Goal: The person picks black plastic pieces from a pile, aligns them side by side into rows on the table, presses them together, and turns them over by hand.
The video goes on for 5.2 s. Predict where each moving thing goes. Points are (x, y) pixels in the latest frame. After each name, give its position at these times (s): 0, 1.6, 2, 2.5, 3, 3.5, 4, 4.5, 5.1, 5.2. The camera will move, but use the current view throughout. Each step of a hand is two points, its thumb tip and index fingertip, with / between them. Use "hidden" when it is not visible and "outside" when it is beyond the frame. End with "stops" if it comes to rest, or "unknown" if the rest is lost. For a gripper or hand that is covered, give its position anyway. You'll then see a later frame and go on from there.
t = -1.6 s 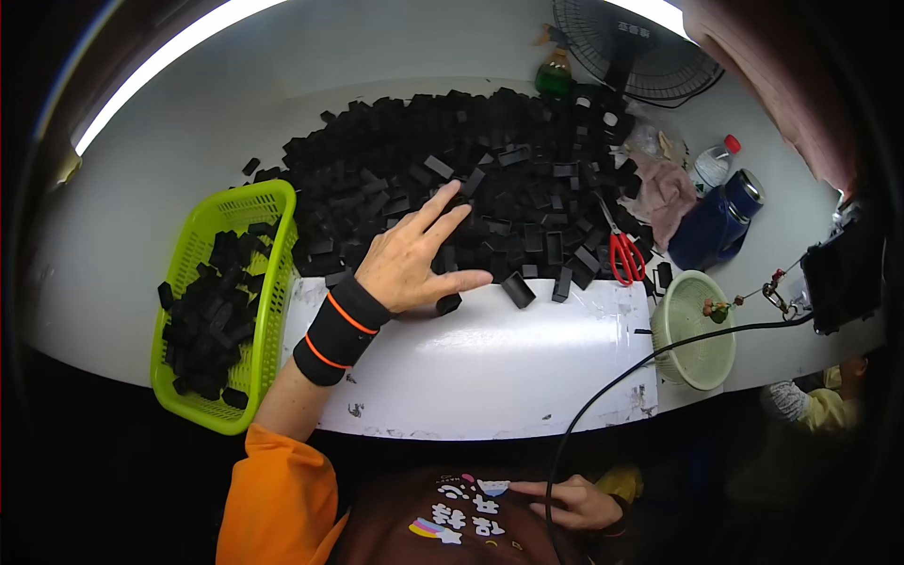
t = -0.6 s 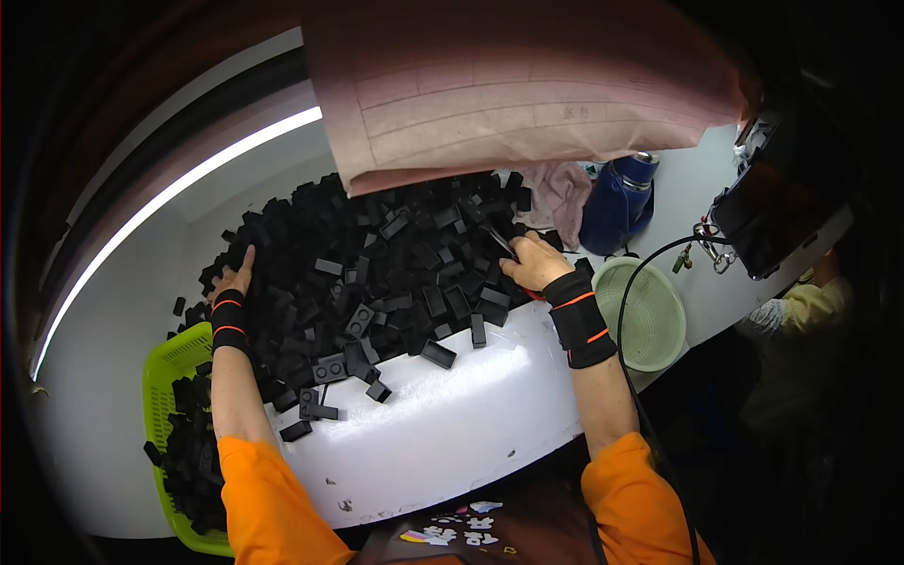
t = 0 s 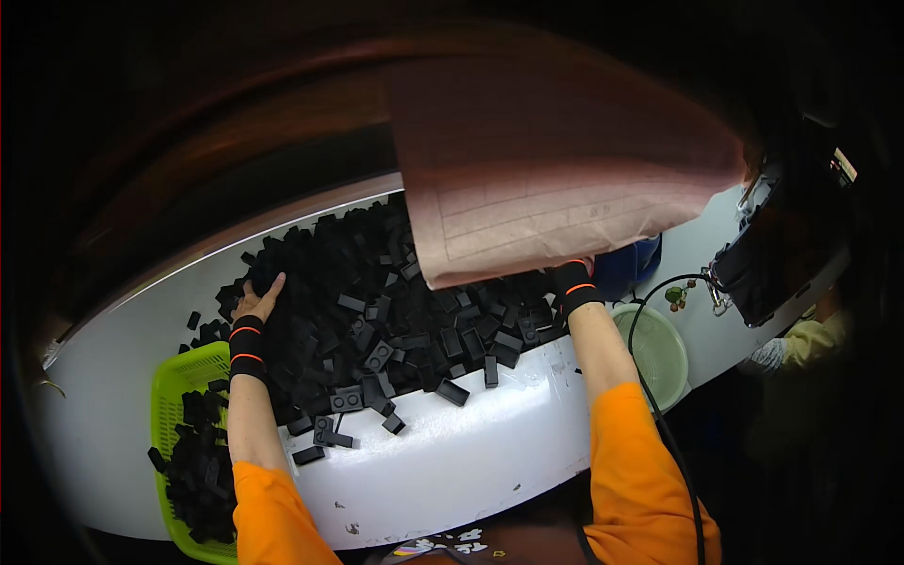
pile of black plastic pieces: (388, 311) (404, 372) (404, 364) (406, 370) (420, 386) (424, 412) (429, 410) (430, 415) (428, 416) (428, 409)
left hand: (283, 277)/(244, 280) (292, 276)/(273, 271) (296, 276)/(275, 272) (295, 275)/(273, 270) (292, 274)/(269, 269) (298, 275)/(273, 269) (304, 268)/(278, 261) (313, 265)/(286, 256) (318, 261)/(290, 250) (322, 261)/(294, 249)
right hand: (544, 228)/(551, 211) (458, 312)/(453, 277) (453, 304)/(447, 270) (454, 308)/(449, 273) (453, 305)/(448, 270) (442, 305)/(437, 271) (456, 315)/(451, 280) (449, 306)/(445, 271) (447, 311)/(442, 274) (456, 317)/(450, 280)

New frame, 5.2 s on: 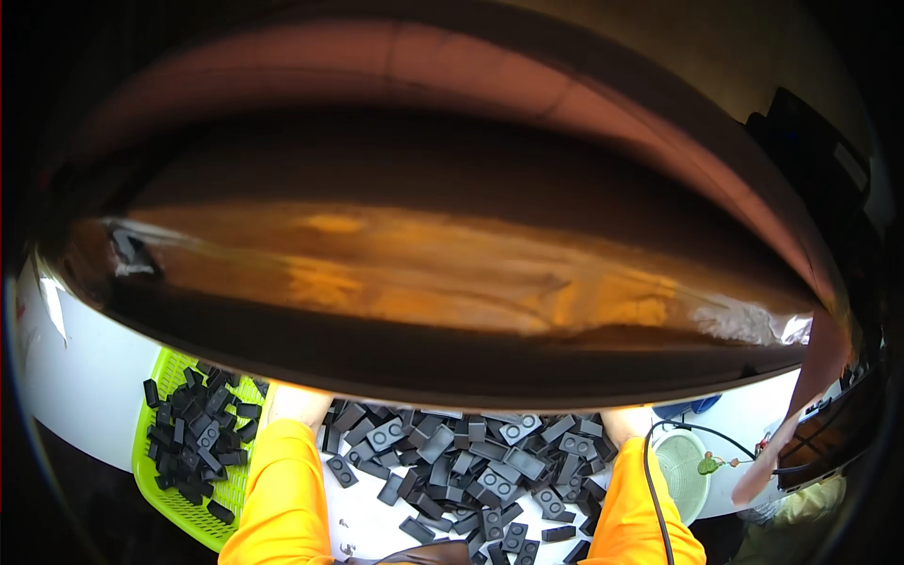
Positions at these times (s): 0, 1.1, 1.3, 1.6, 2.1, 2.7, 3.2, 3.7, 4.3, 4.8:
pile of black plastic pieces: (466, 459) (449, 389) (449, 389) (449, 389) (449, 389) (449, 389) (459, 396) (454, 443) stops
black plastic piece: hidden hidden hidden hidden hidden hidden (590, 376) (666, 469) stops
black plastic piece: hidden hidden hidden hidden hidden hidden hidden hidden (540, 341) (686, 497)
left hand: (418, 271)/(389, 243) (475, 393)/(493, 286) (445, 454)/(480, 356) (444, 501)/(457, 428) outside/(511, 552) outside (511, 508)/(521, 489) (500, 482)/(508, 476) (473, 507)/(480, 497) (431, 522)/(444, 517)
right hand: (543, 392)/(547, 350) (497, 494)/(477, 381) outside/(423, 524) outside/(416, 559) outside/(419, 543) (503, 513)/(494, 495) (571, 382)/(587, 362) (693, 451)/(714, 434) (555, 350)/(564, 336) (671, 481)/(687, 465)

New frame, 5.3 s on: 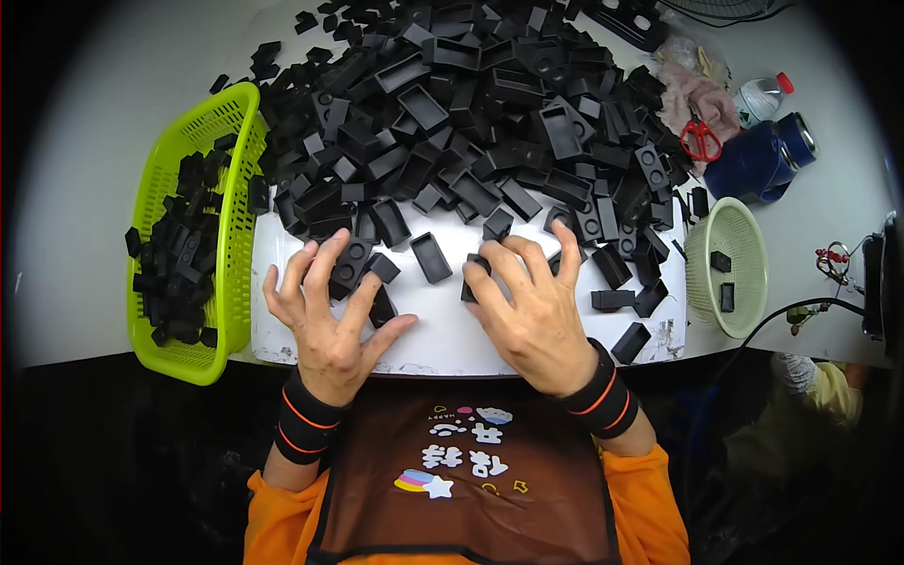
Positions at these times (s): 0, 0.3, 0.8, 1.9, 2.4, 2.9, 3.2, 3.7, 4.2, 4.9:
black plastic piece: hidden hidden hidden (391, 338) (419, 347) stops
black plastic piece: (379, 304) (397, 314) (431, 333) (448, 344) (448, 344) (448, 344) (448, 344) (448, 344) (463, 345) (482, 346)
black plastic piece: (475, 278) (480, 336) (501, 347) stops
black plastic piece: hidden (479, 276) (493, 236) (503, 342) (503, 342) (754, 275) (730, 274) hidden hidden hidden
black plastic piece: hidden hidden hidden (561, 264) (529, 339) (531, 337) (531, 337) (531, 337) (512, 344) (528, 353)
black plastic piece: hidden hidden hidden (358, 327) (358, 327) (352, 353) (350, 346) (424, 348) hidden hidden
black plastic piece: (630, 342) (630, 342) (630, 342) (630, 342) (630, 342) (630, 342) (630, 342) (574, 342) (541, 341) hidden
black plastic piece: hidden hidden hidden hidden hidden hidden hidden hidden (609, 282) (618, 308)
left hand: (402, 316)/(371, 281) (402, 327)/(396, 314) (444, 359)/(444, 303) (411, 374)/(378, 354) (419, 408)/(377, 370) (335, 344)/(320, 305) (331, 324)/(332, 309) (451, 376)/(432, 299) (478, 384)/(503, 304) (473, 386)/(504, 291)
right hand: (481, 307)/(474, 272) (488, 365)/(486, 327) (518, 267)/(522, 235) (586, 279)/(574, 245) (516, 371)/(543, 299) (737, 294)/(765, 267) (756, 307)/(765, 300) (567, 365)/(590, 314) (545, 373)/(557, 333) (621, 317)/(631, 302)

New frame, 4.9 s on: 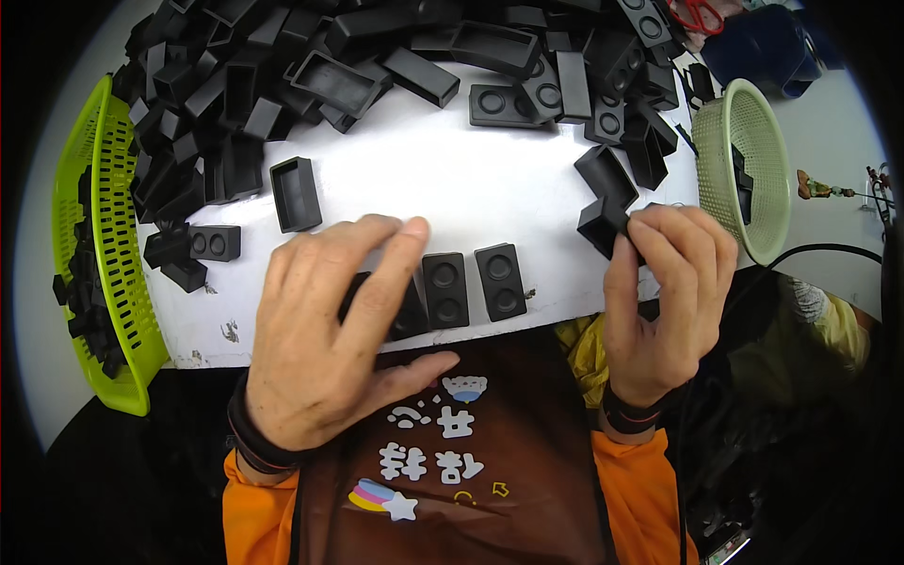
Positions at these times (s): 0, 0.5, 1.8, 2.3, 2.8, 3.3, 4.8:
black plastic piece: (318, 326) (318, 326) (318, 326) (359, 311) (315, 322) (346, 360) hidden
black plastic piece: (405, 307) (401, 306) (362, 314) (396, 302) (346, 313) (381, 347) hidden
black plastic piece: (445, 290) (445, 290) (445, 290) (439, 297) (384, 305) (418, 340) hidden
black plastic piece: (500, 281) (500, 281) (500, 281) (481, 296) (424, 299) (456, 334) hidden
black plastic piece: hidden hidden (299, 329) (322, 308) (286, 324) hidden hidden
black plastic piece: (607, 229) (528, 277) (467, 302) (520, 300) (466, 296) (493, 329) hidden
black plastic piece: (655, 233) (655, 233) (670, 252) (598, 269) (509, 291) hidden hidden
left hand: (411, 356)/(415, 224) (430, 389)/(390, 218) (379, 408)/(265, 268) (397, 351)/(378, 254) (340, 387)/(231, 241) (337, 383)/(322, 344) (318, 381)/(235, 308)
right hand: (611, 237)/(626, 219) (498, 333)/(522, 238) (668, 273)/(686, 233) (504, 346)/(545, 257) (497, 336)/(519, 213) (518, 354)/(507, 302) (458, 333)/(404, 267)

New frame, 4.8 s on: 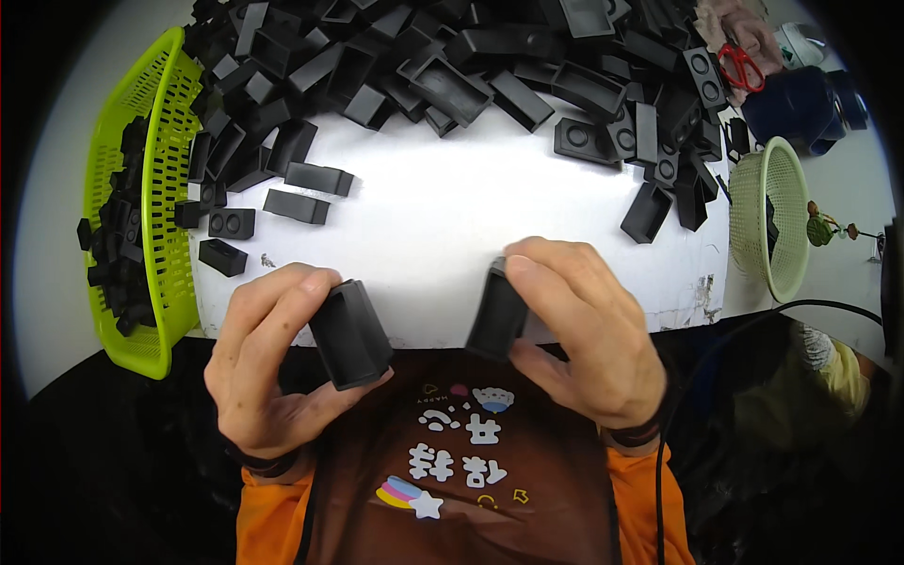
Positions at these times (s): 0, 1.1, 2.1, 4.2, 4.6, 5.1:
black plastic piece: hidden hidden hidden (365, 123) (401, 295) (395, 287)
black plastic piece: hidden hidden hidden (499, 277) (499, 277) (475, 285)
left hand: (376, 364)/(319, 274) (378, 351)/(374, 263) (417, 385)/(384, 341) (360, 149)/(345, 118) (397, 346)/(380, 328) (440, 335)/(442, 243)
right hand: (518, 336)/(501, 263) (496, 344)/(479, 250) (545, 361)/(575, 318) (480, 130)/(467, 68) (544, 290)/(568, 228) (504, 334)/(484, 242)

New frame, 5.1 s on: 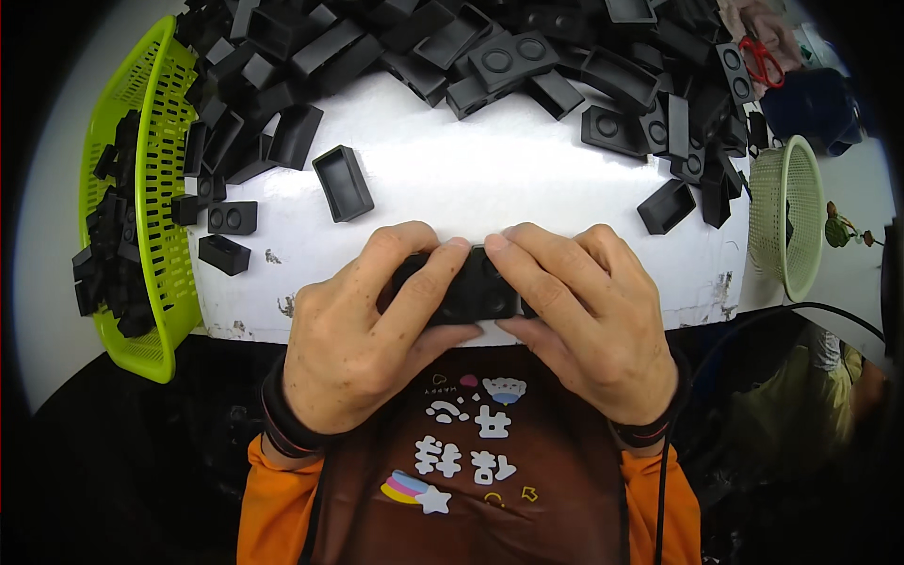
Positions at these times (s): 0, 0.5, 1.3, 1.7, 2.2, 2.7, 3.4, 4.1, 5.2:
black plastic piece: (410, 287) (412, 294) (412, 294) (412, 294) (429, 293) (423, 293) (423, 293) (424, 329) hidden
black plastic piece: (455, 290) (453, 294) (453, 294) (453, 294) (472, 290) (465, 289) (465, 289) (460, 321) hidden
black plastic piece: (494, 285) (494, 290) (494, 290) (494, 290) (512, 295) (506, 294) (506, 294) (499, 318) hidden
black plastic piece: (549, 286) (533, 291) (533, 291) (533, 291) (551, 301) (541, 301) (541, 301) (543, 317) hidden
black plastic piece: (343, 184) (300, 248) (375, 303) (373, 302) (386, 298) (383, 297) (383, 297) (392, 327) hidden
black plastic piece: (665, 206) (670, 280) (569, 299) (569, 299) (584, 306) (577, 301) (570, 299) (566, 321) hidden
black plastic piece: hidden hidden (602, 122) (679, 206) hidden hidden hidden hidden hidden
left hand: (455, 333)/(460, 241) (316, 281)/(300, 207) (375, 335)/(354, 284) (406, 353)/(332, 217) (456, 352)/(446, 233) (366, 372)/(244, 234) (375, 352)/(248, 243) (390, 367)/(391, 335) (408, 301)/(369, 220)
right hand: (521, 331)/(504, 240) (662, 299)/(681, 267) (615, 161)/(609, 133) (666, 228)/(681, 221) (559, 347)/(588, 233) (597, 346)/(700, 237) (544, 332)/(609, 219) (585, 356)/(584, 306) (532, 293)/(557, 204)

